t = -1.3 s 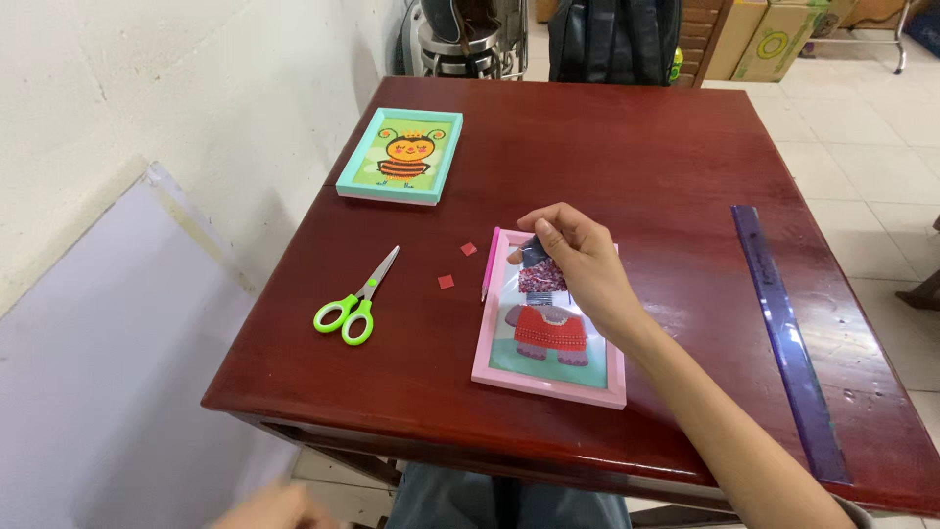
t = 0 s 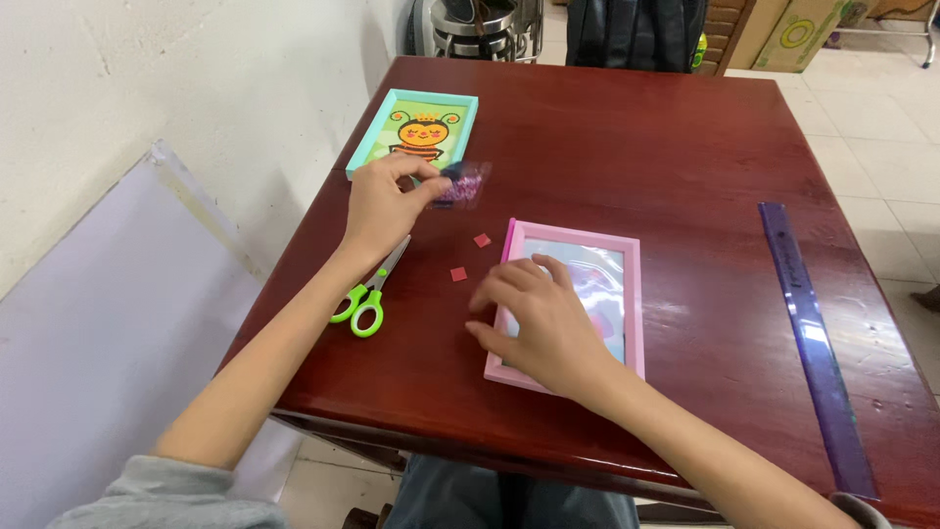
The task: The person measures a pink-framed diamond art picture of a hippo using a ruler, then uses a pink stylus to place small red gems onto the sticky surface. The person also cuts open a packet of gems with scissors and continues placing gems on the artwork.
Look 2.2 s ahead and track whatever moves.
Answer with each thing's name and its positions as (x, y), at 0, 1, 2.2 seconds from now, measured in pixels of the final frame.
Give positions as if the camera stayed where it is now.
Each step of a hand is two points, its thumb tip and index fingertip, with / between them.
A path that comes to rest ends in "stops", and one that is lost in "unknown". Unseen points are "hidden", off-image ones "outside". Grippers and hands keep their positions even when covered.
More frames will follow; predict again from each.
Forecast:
clear packet of pink gems: (458, 185) (427, 169) (440, 187)
pink stylus: (507, 248) (470, 230) (483, 252)
small red wax square: (458, 273) (426, 251) (430, 229)
left hand: (445, 182)/(443, 181) (409, 170)/(407, 170) (420, 185)/(420, 181)
right hand: (476, 328)/(478, 312) (443, 290)/(438, 265) (516, 267)/(498, 270)

